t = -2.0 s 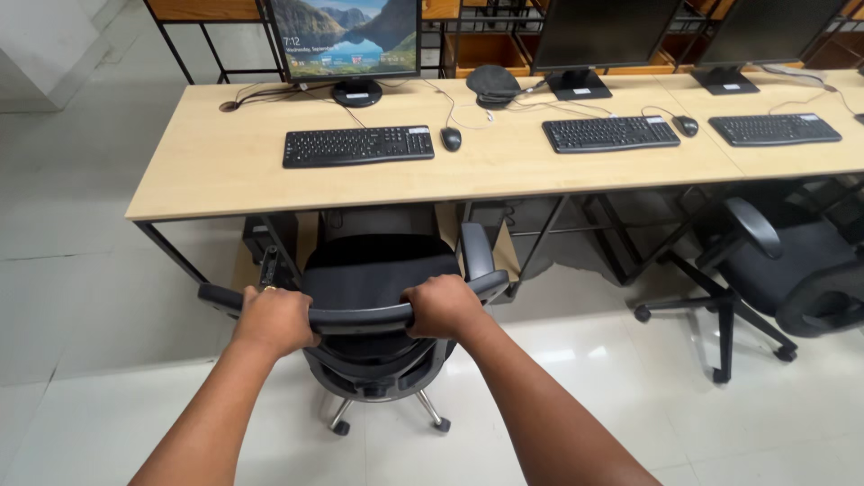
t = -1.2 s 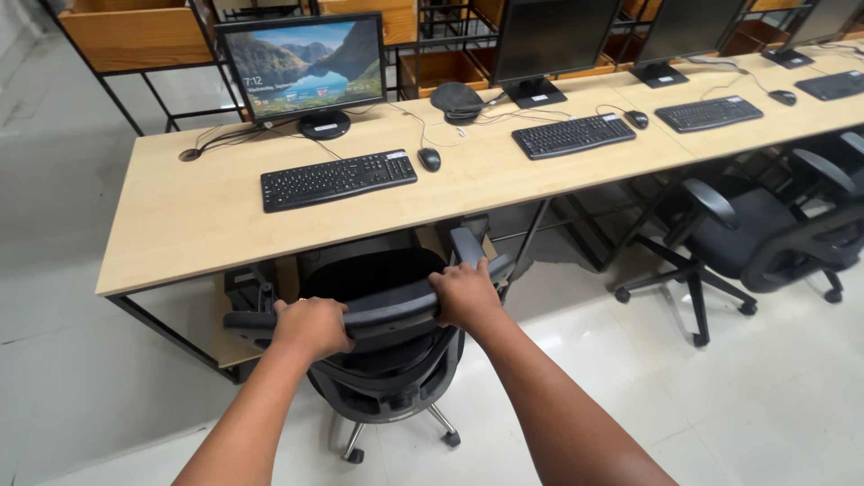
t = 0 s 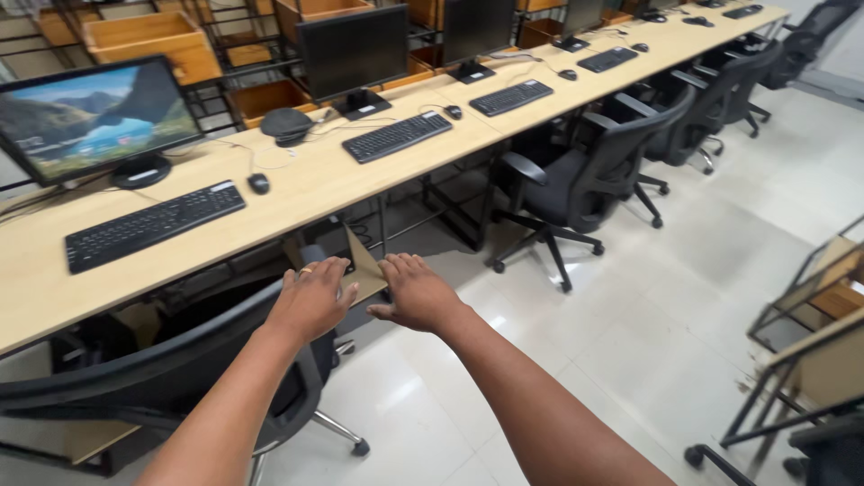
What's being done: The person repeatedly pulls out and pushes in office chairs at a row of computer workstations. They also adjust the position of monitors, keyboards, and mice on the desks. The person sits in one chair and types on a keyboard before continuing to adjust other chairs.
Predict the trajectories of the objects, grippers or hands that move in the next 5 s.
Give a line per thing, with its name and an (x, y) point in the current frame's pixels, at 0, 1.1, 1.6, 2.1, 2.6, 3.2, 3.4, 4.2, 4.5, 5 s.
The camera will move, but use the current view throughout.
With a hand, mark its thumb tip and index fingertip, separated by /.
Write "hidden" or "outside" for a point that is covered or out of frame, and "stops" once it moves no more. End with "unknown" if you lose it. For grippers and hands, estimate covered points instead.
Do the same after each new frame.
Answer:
black mesh office chair with rounded armrests: (581, 182) (581, 182) (581, 182) (581, 182) (581, 182) (581, 182) (581, 182) (581, 182) (598, 191) (613, 192)
left hand: (355, 289)/(341, 261) (558, 284)/(551, 247) (615, 274)/(606, 235) (636, 268)/(641, 204) (635, 247)/(642, 185) (653, 221)/(653, 166) (652, 215)/(651, 163) (605, 210)/(596, 172) (601, 197)/(601, 196) (609, 215)/(609, 211)
right hand: (370, 313)/(386, 261) (565, 298)/(579, 256) (635, 280)/(646, 239) (658, 264)/(663, 217) (657, 248)/(657, 199) (673, 219)/(666, 175) (671, 207)/(664, 164) (634, 198)/(619, 160) (648, 180)/(628, 167) (653, 189)/(641, 192)

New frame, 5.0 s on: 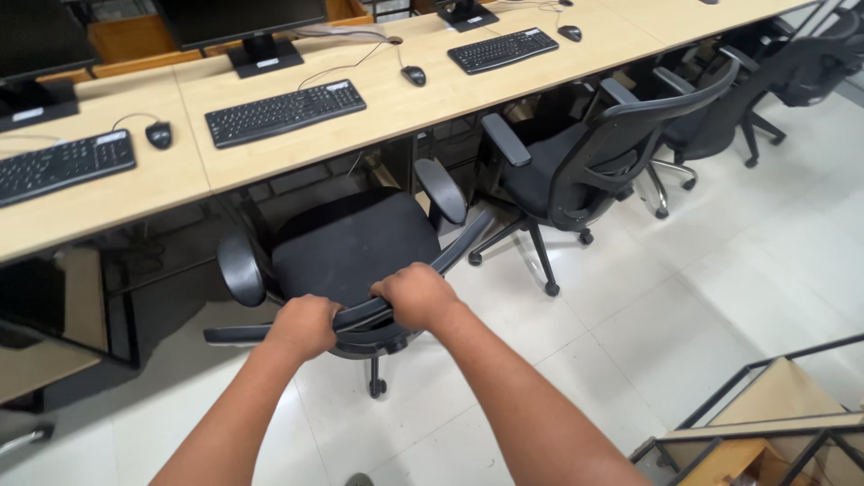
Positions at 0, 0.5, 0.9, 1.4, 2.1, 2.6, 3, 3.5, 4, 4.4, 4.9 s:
black mesh office chair with rounded armrests: (362, 283) (357, 304) (308, 357) (206, 442) (234, 403) (291, 343) (296, 310) (261, 294) (203, 287) (185, 264) (205, 251)
left hand: (323, 329)/(344, 314) (313, 363)/(336, 346) (260, 416)/(293, 396) outside/(168, 484) (157, 479)/(187, 443) (206, 427)/(219, 406) (179, 400)/(193, 397) (136, 367)/(155, 362) (120, 321)/(140, 319) (136, 290)/(154, 288) (137, 276)/(151, 268)
right hand: (398, 301)/(381, 300) (407, 329)/(392, 325) (372, 382)/(355, 378) (249, 474)/(242, 461) (296, 420)/(292, 398) (324, 368)/(315, 350) (307, 349)/(298, 331) (270, 326)/(261, 309) (247, 294)/(235, 278) (257, 254)/(241, 236) (246, 258)/(233, 216)

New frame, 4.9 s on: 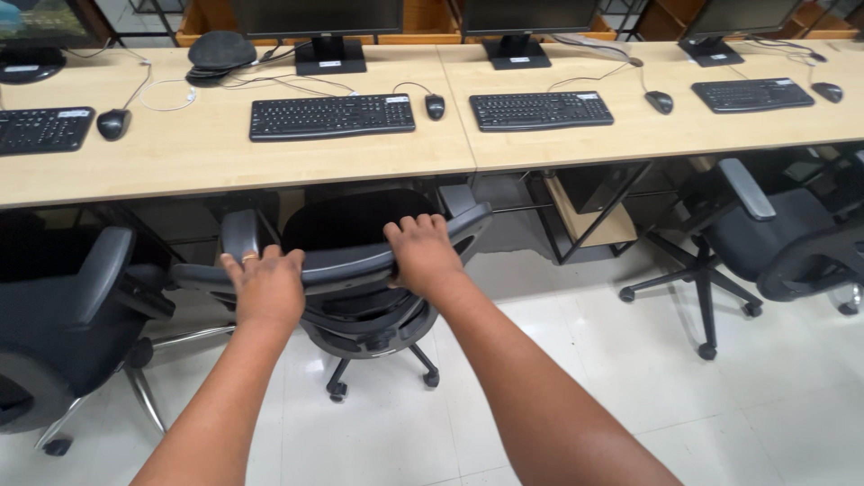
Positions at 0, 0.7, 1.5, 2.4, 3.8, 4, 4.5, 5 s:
black mesh office chair with rounded armrests: (365, 273) (435, 297) stops
black mesh office chair with flat armrests: (786, 243) (786, 243) (786, 243) (786, 243) (786, 243) (786, 243) (797, 261) (798, 264)
left hand: (286, 275)/(298, 267) (381, 242)/(368, 207) (460, 267)/(451, 229) (724, 290)/(717, 254) (796, 289)/(824, 235) (792, 294)/(820, 243) (800, 284)/(805, 268) (791, 291)/(802, 277)
right hand: (395, 284)/(392, 236) (397, 253)/(427, 198) (481, 273)/(514, 223) (746, 308)/(787, 271) (840, 286)/outside (832, 301)/(860, 253) (852, 288)/(844, 250) (848, 281)/(838, 281)

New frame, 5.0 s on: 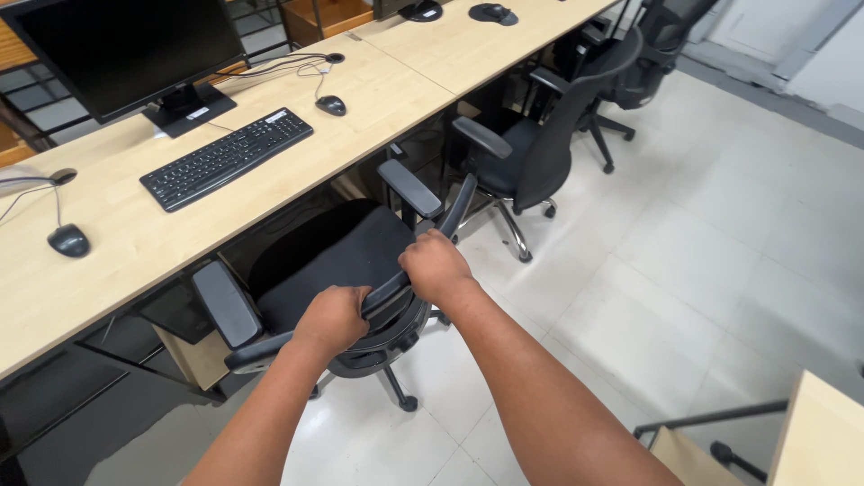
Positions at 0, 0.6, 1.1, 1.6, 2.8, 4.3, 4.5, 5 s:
black mesh office chair with flat armrests: (351, 290) (329, 336) (284, 400) (268, 470) outside outside (73, 485) outside
left hand: (358, 324)/(374, 295) (253, 404)/(280, 370) outside/(176, 478) outside outside outside outside outside
right hand: (421, 272)/(414, 276) (351, 373)/(348, 365) outside/(238, 478) outside outside outside outside outside

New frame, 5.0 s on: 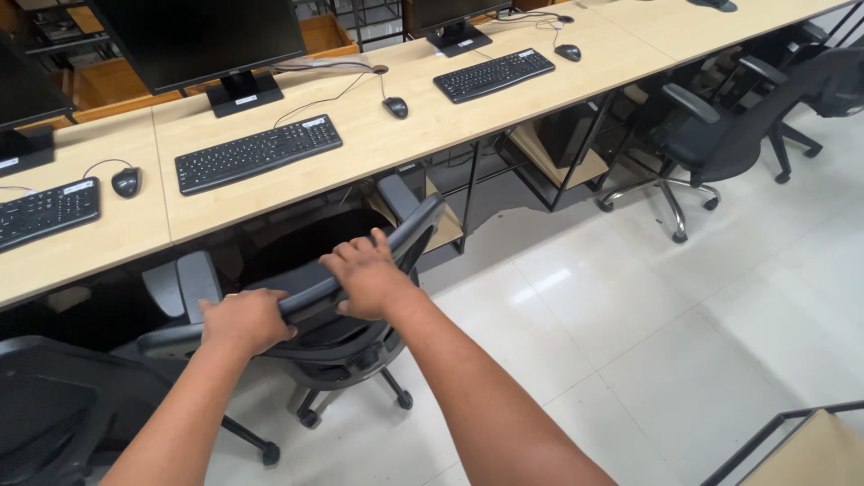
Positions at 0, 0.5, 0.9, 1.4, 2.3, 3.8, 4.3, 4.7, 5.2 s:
black mesh office chair with flat armrests: (324, 304) (325, 297) (335, 288) stops
left hand: (292, 336)/(285, 297) (377, 291)/(347, 229) (493, 232)/(481, 183) (588, 235)/(593, 174) (699, 199)/(716, 153) (816, 121)/(829, 81) (812, 121)/(815, 87) (810, 97)/(824, 74) (780, 98)/(779, 99)
right hand: (343, 311)/(325, 258) (373, 297)/(361, 229) (488, 237)/(499, 183) (616, 224)/(638, 178) (740, 201)/(773, 168) (855, 110)/outside (851, 108)/(848, 74) (845, 102)/(838, 71) (833, 105)/(822, 75)

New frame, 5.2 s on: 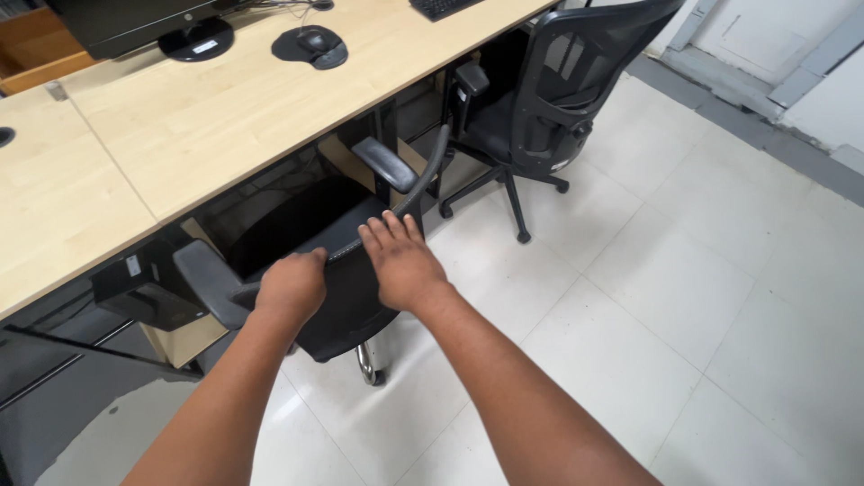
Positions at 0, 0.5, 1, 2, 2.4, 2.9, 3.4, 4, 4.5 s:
black solid-back office chair with chrome base: (327, 270) (319, 282) (319, 333) outside outside outside outside outside outside
left hand: (309, 271)/(320, 263) (289, 295)/(306, 287) (266, 409)/(235, 403) outside outside outside outside outside outside
right hand: (391, 275)/(365, 222) (384, 304)/(350, 250) (358, 370)/(341, 358) outside outside outside outside outside outside

